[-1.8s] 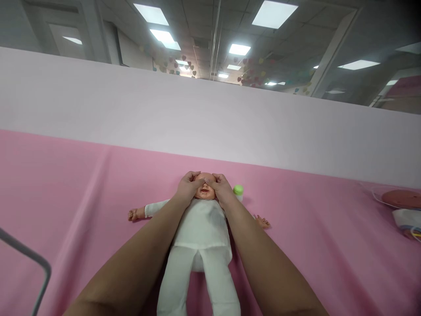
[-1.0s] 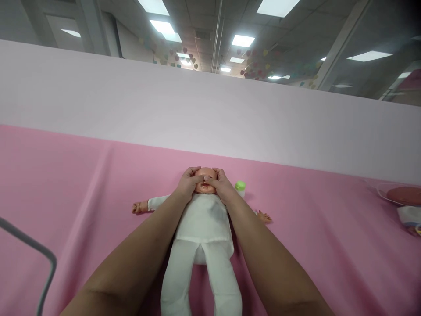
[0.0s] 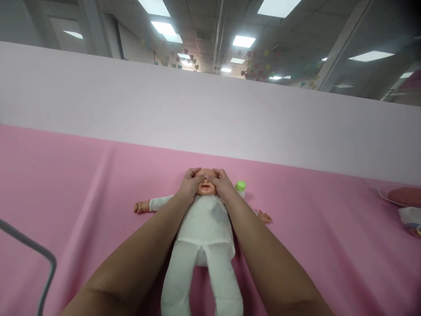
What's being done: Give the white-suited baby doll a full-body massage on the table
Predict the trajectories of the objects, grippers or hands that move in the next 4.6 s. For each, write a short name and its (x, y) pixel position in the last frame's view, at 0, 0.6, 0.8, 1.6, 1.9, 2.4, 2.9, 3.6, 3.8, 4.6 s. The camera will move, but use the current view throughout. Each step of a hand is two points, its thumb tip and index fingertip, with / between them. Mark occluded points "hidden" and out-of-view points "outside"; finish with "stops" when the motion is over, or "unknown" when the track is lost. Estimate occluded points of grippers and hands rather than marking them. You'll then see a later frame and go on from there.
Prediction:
left hand: (207, 176)/(200, 169) (201, 173)/(201, 168) (203, 174)/(202, 169) (208, 192)/(199, 175) (207, 192)/(198, 176) (205, 186)/(200, 176) (204, 189)/(200, 177) (206, 187)/(200, 176) (209, 190)/(199, 177) (200, 182)/(198, 176)
right hand: (207, 176)/(212, 169) (213, 174)/(212, 168) (210, 178)/(216, 168) (208, 193)/(219, 172) (212, 191)/(218, 174) (213, 185)/(218, 174) (212, 190)/(218, 174) (213, 187)/(217, 175) (209, 191)/(217, 175) (216, 184)/(217, 175)

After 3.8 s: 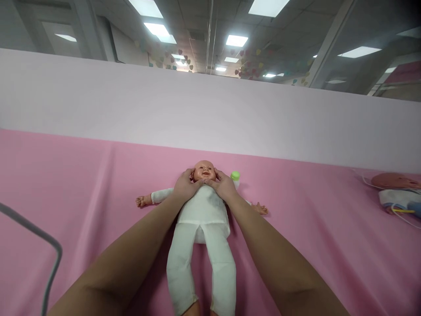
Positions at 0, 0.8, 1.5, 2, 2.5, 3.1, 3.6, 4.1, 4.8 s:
left hand: (205, 180)/(196, 170) (196, 173)/(195, 169) (201, 179)/(194, 170) (195, 174)/(195, 169) (202, 180)/(195, 172) (195, 174)/(194, 170) (200, 180)/(195, 172) (193, 173)/(194, 170) (197, 180)/(194, 170)
right hand: (205, 181)/(213, 167) (211, 175)/(213, 168) (206, 180)/(213, 168) (212, 174)/(212, 168) (204, 181)/(212, 169) (209, 175)/(212, 169) (206, 180)/(212, 168) (211, 174)/(211, 169) (208, 181)/(210, 174)

